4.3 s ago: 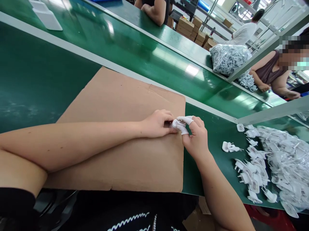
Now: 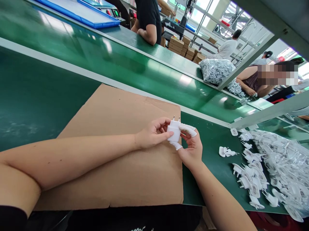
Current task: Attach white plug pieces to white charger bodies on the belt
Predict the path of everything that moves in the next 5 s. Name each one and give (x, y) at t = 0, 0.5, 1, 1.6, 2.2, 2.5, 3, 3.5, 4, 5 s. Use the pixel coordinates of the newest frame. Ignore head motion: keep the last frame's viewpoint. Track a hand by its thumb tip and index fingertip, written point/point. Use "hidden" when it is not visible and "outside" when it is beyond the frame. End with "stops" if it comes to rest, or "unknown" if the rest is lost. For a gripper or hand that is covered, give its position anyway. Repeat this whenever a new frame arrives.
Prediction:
white charger with plug piece: (174, 132) (177, 131) (161, 89) outside stops
white charger body: hidden hidden (229, 118) (229, 118) (229, 118) (229, 118) (229, 118) (206, 107) (196, 118) (175, 133)
white plug piece: (223, 151) (223, 151) (223, 151) (223, 151) (216, 145) (199, 127) (202, 123) (203, 125) (203, 126) (179, 133)
left hand: (175, 133)/(175, 126) (179, 138)/(175, 127) (161, 95)/(157, 88) (174, 116)/(174, 105) (174, 122)/(177, 118) (173, 121)/(175, 119) (173, 117)/(175, 115) (201, 112)/(198, 103) (187, 118)/(187, 115) (178, 139)/(174, 137)
right hand: (171, 140)/(180, 128) (172, 139)/(180, 127) (173, 133)/(175, 128) (203, 124)/(193, 121) (212, 144)/(212, 142) (199, 124)/(197, 124) (201, 125)/(202, 122) (201, 124)/(205, 122) (200, 124)/(202, 123) (183, 131)/(180, 128)

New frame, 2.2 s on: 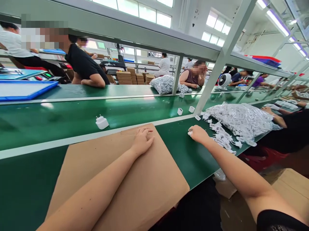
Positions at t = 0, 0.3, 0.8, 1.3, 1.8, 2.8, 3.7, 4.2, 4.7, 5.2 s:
white charger body: (180, 112) (180, 112) (180, 112) (169, 111) (165, 124) (153, 143) (151, 143) (151, 144) (144, 129) (106, 117)
white plug piece: (190, 133) (171, 128) (172, 124) (174, 125) (173, 126) (158, 141) (158, 140) (158, 141) hidden hidden
white plug piece: (202, 132) (202, 132) (202, 132) (202, 132) (202, 132) (202, 132) (202, 132) (202, 132) (191, 130) (180, 128)
left hand: (153, 136)/(153, 132) (151, 135)/(152, 133) (150, 132)/(151, 131) (169, 117)/(164, 112) (160, 127)/(159, 125) (161, 146)/(158, 146) (161, 146)/(159, 146) (161, 146)/(158, 145) (146, 130)/(143, 127) (120, 116)/(112, 112)
right hand: (188, 134)/(187, 132) (170, 126)/(169, 127) (172, 126)/(171, 124) (172, 125)/(174, 122) (170, 126)/(172, 124) (161, 138)/(157, 137) (160, 137)/(158, 136) (162, 140)/(158, 138) (183, 124)/(189, 115) (182, 130)/(178, 125)

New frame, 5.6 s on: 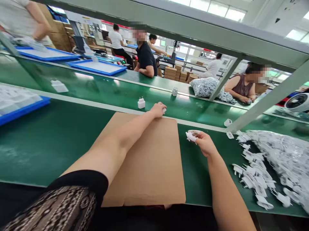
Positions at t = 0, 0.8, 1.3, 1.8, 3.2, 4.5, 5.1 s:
white charger body: (164, 110) (178, 143) (177, 142) (173, 141) (67, 75) stops
white charger body: (228, 123) (228, 123) (228, 123) (228, 123) (228, 123) (173, 137) (165, 135)
white plug piece: (191, 136) (179, 137) (175, 138) (176, 139) hidden hidden hidden
white plug piece: (230, 135) (230, 135) (230, 135) (230, 135) (215, 130) (186, 135) (173, 135)
left hand: (164, 114)/(167, 108) (178, 146)/(174, 143) (177, 146)/(173, 145) (177, 146)/(173, 143) (166, 109)/(162, 101) (175, 144)/(173, 138) (175, 142)/(172, 141)
right hand: (188, 137)/(188, 132) (179, 139)/(179, 136) (180, 140)/(175, 137) (179, 141)/(174, 138) (214, 130)/(215, 127) (183, 135)/(183, 132) (177, 136)/(171, 132)

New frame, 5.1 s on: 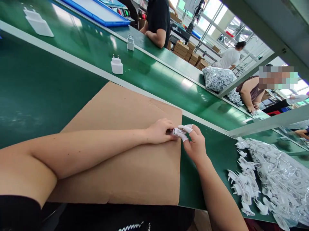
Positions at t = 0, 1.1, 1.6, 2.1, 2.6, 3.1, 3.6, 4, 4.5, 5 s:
white charger body: (175, 133) (179, 111) (152, 78) hidden hidden hidden hidden hidden hidden hidden
left hand: (178, 138)/(175, 136) (173, 113)/(172, 108) (158, 85)/(149, 74) (180, 141)/(182, 134) (177, 135)/(180, 133) (174, 137)/(176, 133) (174, 139)/(175, 134) stops
right hand: (182, 133)/(178, 126) (182, 129)/(188, 117) (187, 130)/(185, 123) (178, 135)/(175, 126) (178, 135)/(175, 128) (175, 135)/(172, 126) (176, 134)/(172, 126) (175, 134)/(172, 126) stops

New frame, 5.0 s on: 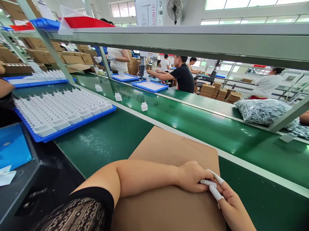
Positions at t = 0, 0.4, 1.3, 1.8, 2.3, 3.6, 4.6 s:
left hand: (208, 189)/(210, 183) (208, 189)/(212, 183) (210, 191)/(211, 184) (207, 190)/(212, 184) (206, 189)/(212, 183) (201, 189)/(210, 186) (207, 190)/(207, 189)
right hand: (209, 184)/(205, 171) (209, 184)/(205, 170) (210, 182)/(205, 169) (209, 185)/(205, 170) (207, 187)/(205, 171) (208, 186)/(203, 171) outside

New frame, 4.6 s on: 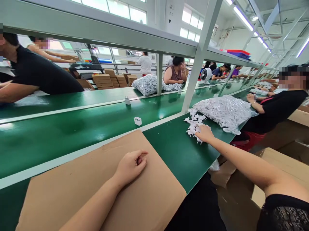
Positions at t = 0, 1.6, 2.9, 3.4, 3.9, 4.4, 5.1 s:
white charger body: (138, 121) (138, 121) (142, 153) (134, 156) (132, 158) (143, 154) (99, 131)
white plug piece: hidden (182, 118) (150, 144) (145, 150) (147, 150) (147, 151) hidden
left hand: (146, 157)/(147, 156) (145, 156)/(147, 153) (152, 155)/(147, 152) (150, 155)/(147, 156) (150, 155)/(145, 158) (151, 155)/(148, 157) (104, 132)/(91, 131)
right hand: (196, 131)/(197, 127) (184, 120)/(181, 116) (150, 145)/(150, 142) (148, 148)/(140, 149) (150, 148)/(144, 149) (151, 151)/(145, 152) (146, 152)/(143, 143)

